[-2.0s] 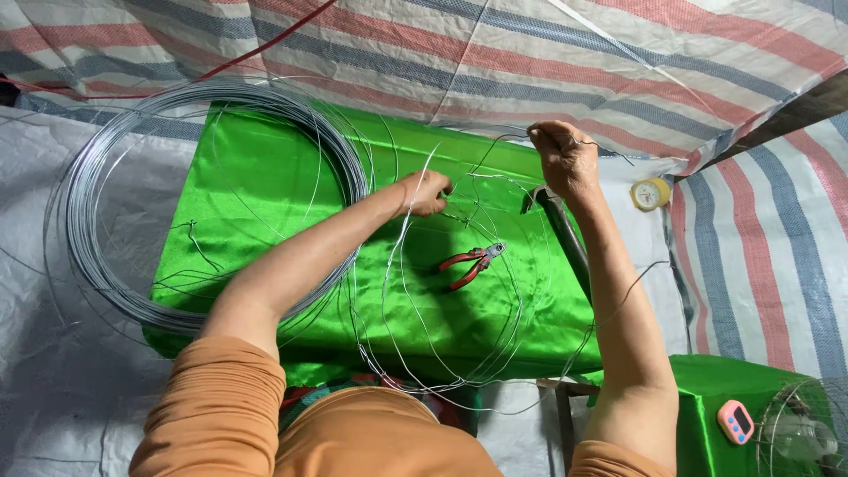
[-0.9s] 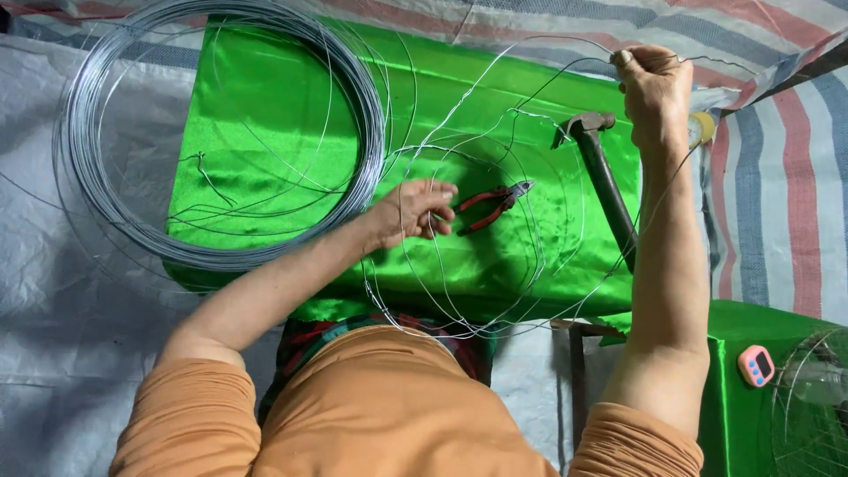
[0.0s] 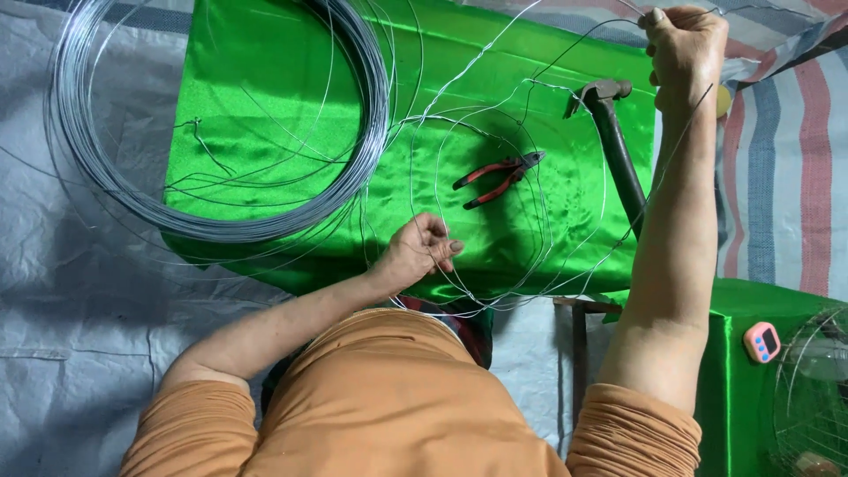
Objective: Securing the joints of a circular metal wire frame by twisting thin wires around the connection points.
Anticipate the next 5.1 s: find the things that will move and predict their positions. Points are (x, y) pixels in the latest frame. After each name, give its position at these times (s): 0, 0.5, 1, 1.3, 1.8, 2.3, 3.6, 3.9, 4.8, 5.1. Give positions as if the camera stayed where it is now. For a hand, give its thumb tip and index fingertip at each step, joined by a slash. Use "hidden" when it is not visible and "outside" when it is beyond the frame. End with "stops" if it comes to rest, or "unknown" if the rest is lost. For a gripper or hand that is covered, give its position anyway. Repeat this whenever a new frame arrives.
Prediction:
circular wire frame: (510, 159) (508, 161) (491, 169) (492, 168) (495, 166) (496, 174) (493, 179) (514, 190) (522, 189) (524, 184)
left hand: (453, 245)/(448, 236) (467, 310)/(487, 279) (496, 345)/(533, 295) (511, 306)/(525, 299) (529, 316)/(545, 279) (559, 294)/(586, 243) (554, 251)/(562, 266) (522, 282)/(529, 302) (561, 325)/(562, 340) (566, 309)/(567, 325)
right hand: (650, 9)/(637, 23) (634, 7)/(636, 24) (602, 4)/(595, 6) (614, 0)/outside outside/(631, 7) (625, 18)/(626, 21) (662, 29)/(647, 39) (680, 18)/(667, 29) (668, 100)/(699, 76) (662, 219)/(674, 189)

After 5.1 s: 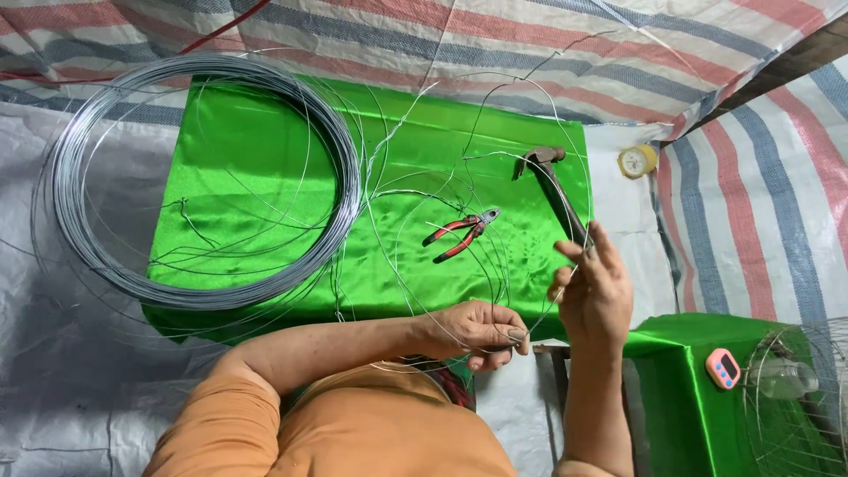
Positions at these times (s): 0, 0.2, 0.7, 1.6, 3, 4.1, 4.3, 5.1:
circular wire frame: (474, 228) (478, 226) (472, 222) (482, 221) (481, 218) (485, 221) (489, 222) (487, 243)
left hand: (521, 334)/(525, 349) (526, 345)/(524, 357) (513, 328)/(510, 342) (507, 327)/(517, 329) (506, 310)/(515, 315) (517, 310)/(528, 313) (519, 314)/(534, 316) (509, 394)/(527, 389)
right hand: (592, 249)/(597, 223) (601, 263)/(609, 236) (595, 248)/(602, 226) (586, 256)/(599, 235) (578, 267)/(574, 259) (642, 301)/(644, 282) (611, 297)/(610, 291) (555, 270)/(566, 257)

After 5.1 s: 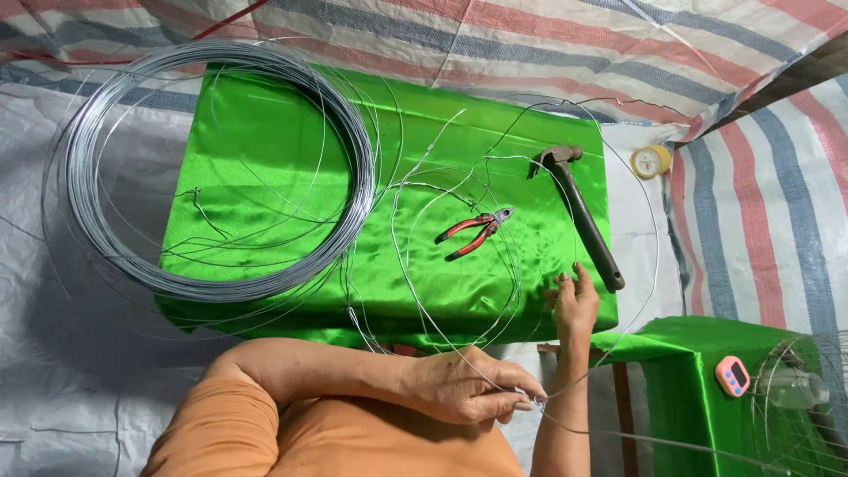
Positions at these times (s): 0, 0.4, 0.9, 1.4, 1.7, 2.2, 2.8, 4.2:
circular wire frame: (504, 249) (484, 241) (487, 240) (487, 227) (490, 231) (488, 229) (482, 233) (470, 236)
left hand: (522, 404)/(540, 399) (515, 412)/(538, 402) (506, 410)/(533, 399) (503, 389)/(516, 384) (498, 386)/(502, 372) (471, 367)/(474, 360) (461, 370)/(461, 370) (453, 358)/(451, 360)
right hand: (567, 275)/(577, 263) (523, 279)/(527, 266) (514, 288)/(522, 277) (534, 375)/(528, 349) (514, 381)/(511, 370) (513, 384)/(509, 370) (500, 387)/(501, 368) (512, 365)/(510, 347)

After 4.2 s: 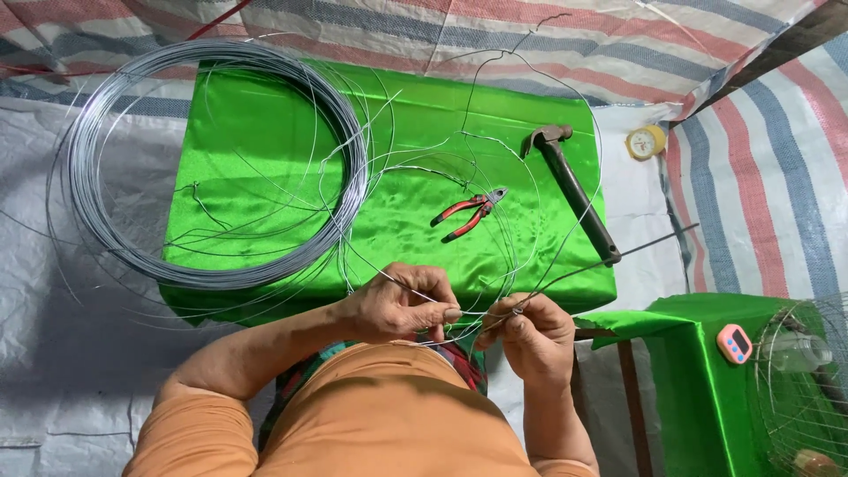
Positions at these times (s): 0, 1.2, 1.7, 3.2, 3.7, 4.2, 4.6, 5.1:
circular wire frame: (466, 199) (459, 191) (461, 186) (453, 187) stops
left hand: (456, 314)/(454, 317) (467, 300)/(472, 299) (462, 286)/(466, 288) (470, 284)/(472, 281) (470, 266)/(472, 268) (475, 273)/(494, 259) (483, 285)/(487, 272) (480, 275)/(480, 269)
right hand: (515, 322)/(512, 306) (507, 305)/(521, 293) (497, 303)/(513, 283) (483, 287)/(507, 280) (462, 287)/(477, 279) (532, 268)/(535, 257) (507, 275)/(513, 250) (504, 268)/(517, 259)

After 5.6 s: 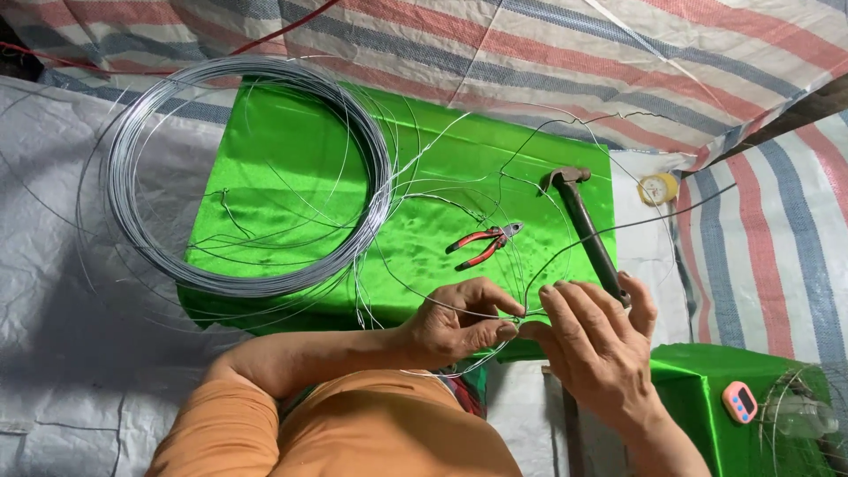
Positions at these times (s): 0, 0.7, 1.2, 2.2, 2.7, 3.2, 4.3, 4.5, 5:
circular wire frame: (488, 236) (492, 248) (521, 252) (520, 253) (511, 252) (504, 253) (486, 243) stops
red-handled pliers: (485, 242) (485, 242) (485, 242) (485, 242) (496, 234) hidden (446, 189) (215, 122) (108, 208)
left hand: (510, 333)/(517, 314) (470, 354)/(495, 334) (463, 374)/(479, 350) (447, 411)/(503, 405) (476, 251)/(473, 247) (492, 262)/(494, 263) (403, 244)/(414, 241) (235, 185)/(279, 201) (141, 215)/(189, 215)
right hand: (522, 325)/(543, 295) (602, 389)/(619, 351) (643, 331)/(644, 327) (718, 383)/(719, 385) (569, 344)/(581, 339) (535, 333)/(544, 324) (547, 333)/(551, 320) (526, 335)/(528, 322) (506, 334)/(508, 319)

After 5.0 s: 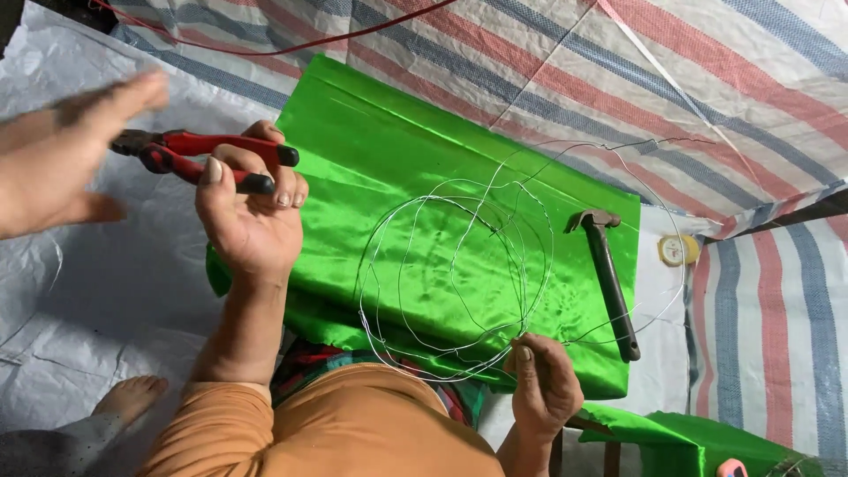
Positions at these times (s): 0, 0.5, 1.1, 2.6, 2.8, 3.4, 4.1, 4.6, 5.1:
circular wire frame: (517, 262) (525, 262) (522, 258) (498, 271) (503, 266) (476, 264) (468, 251) (459, 253) (458, 247)
left hand: (218, 167)/(258, 176) (175, 142)/(122, 95) (444, 233)/(447, 229) (390, 222)/(404, 204) (396, 221)/(410, 203) (397, 231)/(401, 206) (390, 241)/(405, 219) (385, 225)/(405, 209) (376, 210)/(397, 188)
right hand: (522, 355)/(527, 340) (545, 361)/(554, 348) (635, 351)/(625, 341) (531, 288)/(536, 281) (521, 284)/(528, 277) (377, 335)/(372, 303) (464, 315)/(462, 305) (504, 314)/(505, 309) (469, 312)/(494, 284)

